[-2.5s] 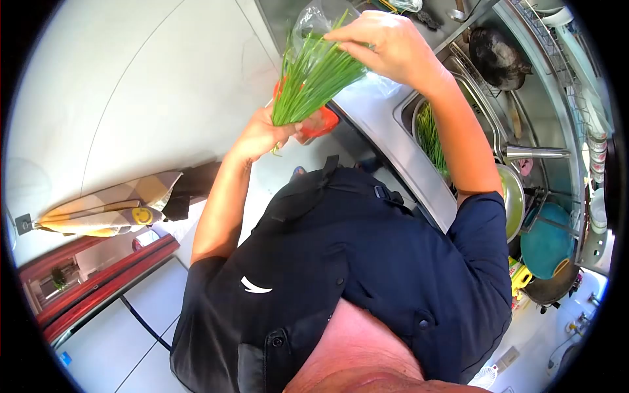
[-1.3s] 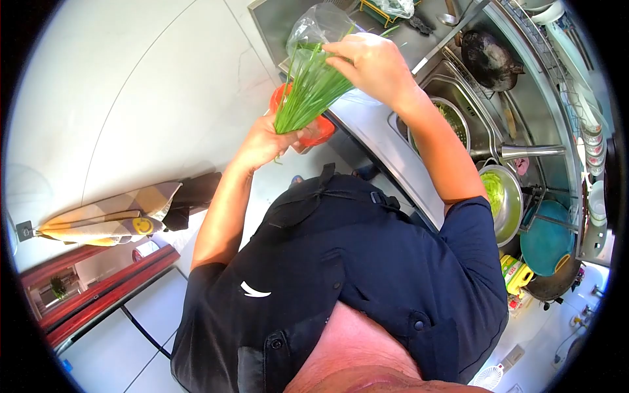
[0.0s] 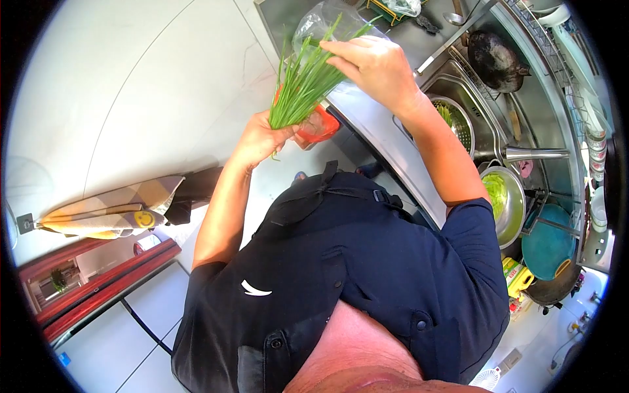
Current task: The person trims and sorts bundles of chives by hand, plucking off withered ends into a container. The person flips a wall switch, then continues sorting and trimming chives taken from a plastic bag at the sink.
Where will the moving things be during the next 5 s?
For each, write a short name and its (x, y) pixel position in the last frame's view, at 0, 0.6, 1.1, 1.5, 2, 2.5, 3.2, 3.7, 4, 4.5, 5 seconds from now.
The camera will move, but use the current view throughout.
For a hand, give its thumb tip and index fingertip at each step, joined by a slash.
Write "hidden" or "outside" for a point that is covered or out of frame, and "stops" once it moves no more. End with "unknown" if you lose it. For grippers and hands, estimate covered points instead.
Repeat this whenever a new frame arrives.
bunch of green chives: (303, 84) (299, 91) (273, 103) (224, 131) (207, 152) (215, 146) (226, 134) (229, 125) (230, 127) (220, 131) (219, 138)
left hand: (297, 128)/(298, 124) (300, 131)/(300, 126) (278, 140)/(275, 140) (230, 172)/(228, 173) (212, 189)/(212, 190) (228, 188)/(229, 182) (233, 174)/(235, 176) (236, 164)/(238, 162) (235, 170)/(243, 159) (227, 174)/(230, 170) (224, 183)/(233, 166)
right hand: (335, 60)/(328, 46) (322, 72)/(316, 65) (284, 82)/(281, 81) (296, 105)/(297, 102) (303, 108)/(304, 105) (298, 110)/(302, 98) (291, 106)/(288, 112) (262, 126)/(260, 130) (268, 118)/(267, 122) (293, 115)/(297, 114) (295, 94)/(294, 93)

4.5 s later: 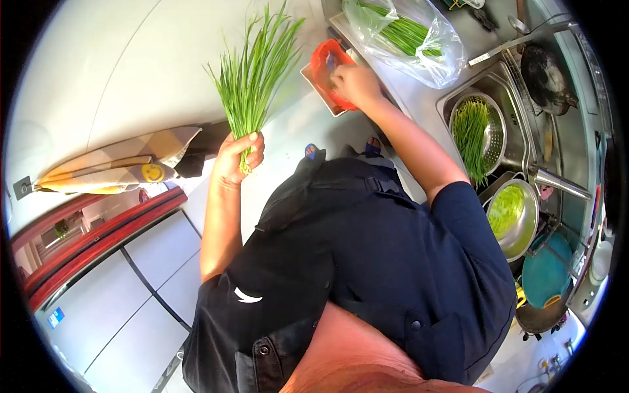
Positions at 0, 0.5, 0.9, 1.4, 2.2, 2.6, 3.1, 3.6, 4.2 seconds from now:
bunch of green chives: (252, 84) (250, 93) (261, 88) (260, 90) (262, 92) (267, 95) (271, 98) (275, 98) (277, 101)
left hand: (253, 134)/(258, 130) (250, 144)/(261, 126) (257, 144)/(268, 126) (256, 146)/(268, 129) (257, 148)/(268, 132) (260, 149)/(260, 147) (264, 148)/(263, 147) (267, 150)/(265, 150) (270, 152)/(266, 153)
right hand: (334, 78)/(338, 78) (343, 57)/(341, 56) (335, 67)/(333, 58) (336, 74)/(332, 67) (339, 68)/(333, 58) (341, 68)/(338, 63) (341, 49)/(339, 38) (337, 44)/(330, 31) (328, 49)/(320, 43)

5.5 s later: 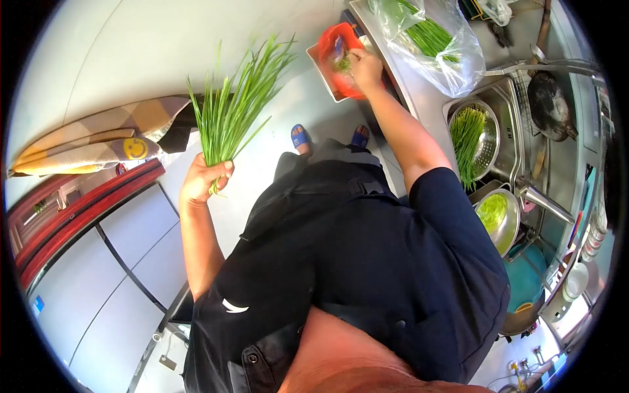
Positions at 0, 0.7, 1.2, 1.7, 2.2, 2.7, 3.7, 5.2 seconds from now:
bunch of green chives: (233, 110) (261, 96) (288, 89) (283, 85) (282, 85) (282, 83) (281, 87) (291, 88)
left hand: (229, 162)/(228, 163) (249, 153)/(247, 149) (268, 143)/(263, 144) (264, 142)/(261, 142) (267, 140)/(265, 140) (269, 137)/(267, 136) (270, 139)/(268, 140) (242, 115)/(249, 93)
right hand: (348, 53)/(350, 50) (374, 52)/(375, 41) (378, 65)/(376, 55) (373, 60)/(370, 52) (374, 42)/(373, 38) (344, 71)/(344, 66) (347, 59)/(350, 60) (388, 65)/(378, 59)

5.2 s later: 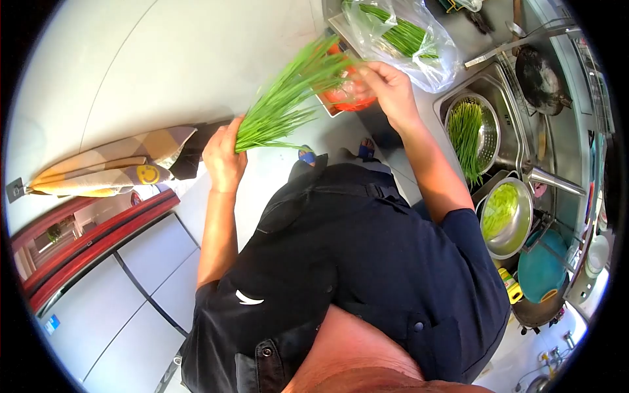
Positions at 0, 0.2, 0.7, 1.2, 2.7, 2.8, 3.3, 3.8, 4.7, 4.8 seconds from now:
bunch of green chives: (280, 106) (280, 107) (283, 114) (285, 119) (280, 112) (281, 110) (280, 110) (281, 113) (238, 128) (242, 127)
left hand: (240, 136)/(243, 115) (234, 133)/(238, 112) (234, 135)/(234, 117) (233, 137)/(231, 119) (231, 131)/(228, 113) (230, 131)/(228, 112) (231, 131)/(230, 113) (229, 134)/(232, 115) (203, 158)/(195, 141) (207, 156)/(199, 140)
right hand: (363, 72)/(354, 67) (375, 68)/(365, 64) (387, 54)/(382, 42) (378, 52)/(369, 40) (402, 55)/(397, 44) (400, 63)/(395, 52) (378, 86)/(370, 77) (366, 72)/(362, 63) (340, 72)/(340, 69) (339, 61)/(339, 58)

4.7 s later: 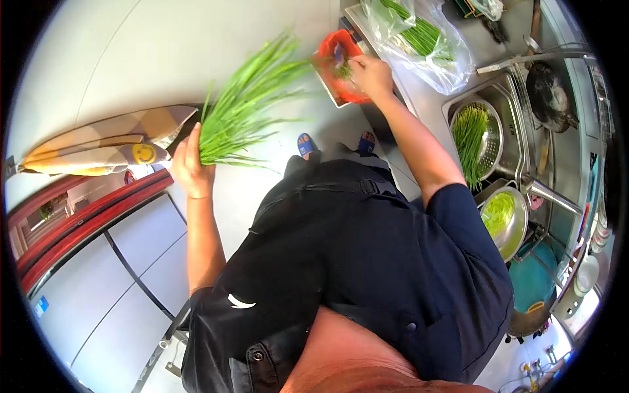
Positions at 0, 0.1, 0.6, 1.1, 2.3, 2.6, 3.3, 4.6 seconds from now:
bunch of green chives: (244, 110) (248, 110) (296, 119) (300, 112) (279, 94) (274, 96) (266, 96) (283, 90)
left hand: (204, 140)/(198, 122) (209, 138)/(202, 120) (228, 126)/(227, 109) (231, 118)/(232, 99) (220, 116)/(221, 96) (219, 116)/(219, 96) (208, 123)/(213, 101) (226, 111)/(231, 86)
right hand: (353, 63)/(353, 59) (354, 52)/(354, 48) (394, 34)/(382, 21) (394, 67)/(386, 60) (377, 93)/(373, 92) (376, 97)/(372, 93) (364, 66)/(362, 66) (349, 99)/(348, 91)

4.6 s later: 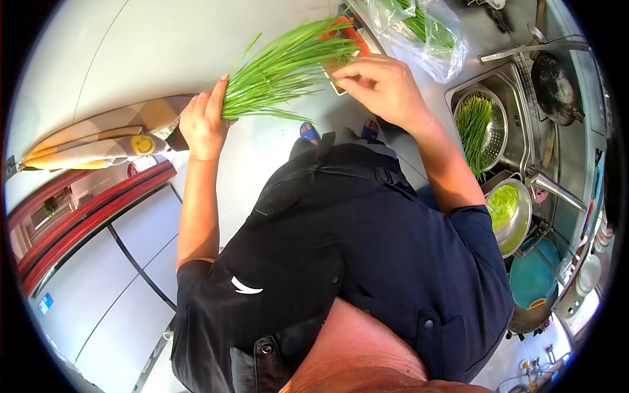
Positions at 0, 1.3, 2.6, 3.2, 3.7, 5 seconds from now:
bunch of green chives: (275, 75) (287, 82) (255, 64) (513, 143) (528, 152) (470, 117)
left hand: (222, 99)/(225, 73) (222, 100)/(231, 77) (251, 120)/(264, 105) (459, 128)/(485, 110) (485, 128)/(484, 123) (457, 94)/(457, 75)
right hand: (344, 83)/(344, 75) (345, 78)/(349, 73) (342, 82)/(344, 78) (490, 119)/(475, 108) (492, 139)/(527, 128) (477, 132)/(490, 130)

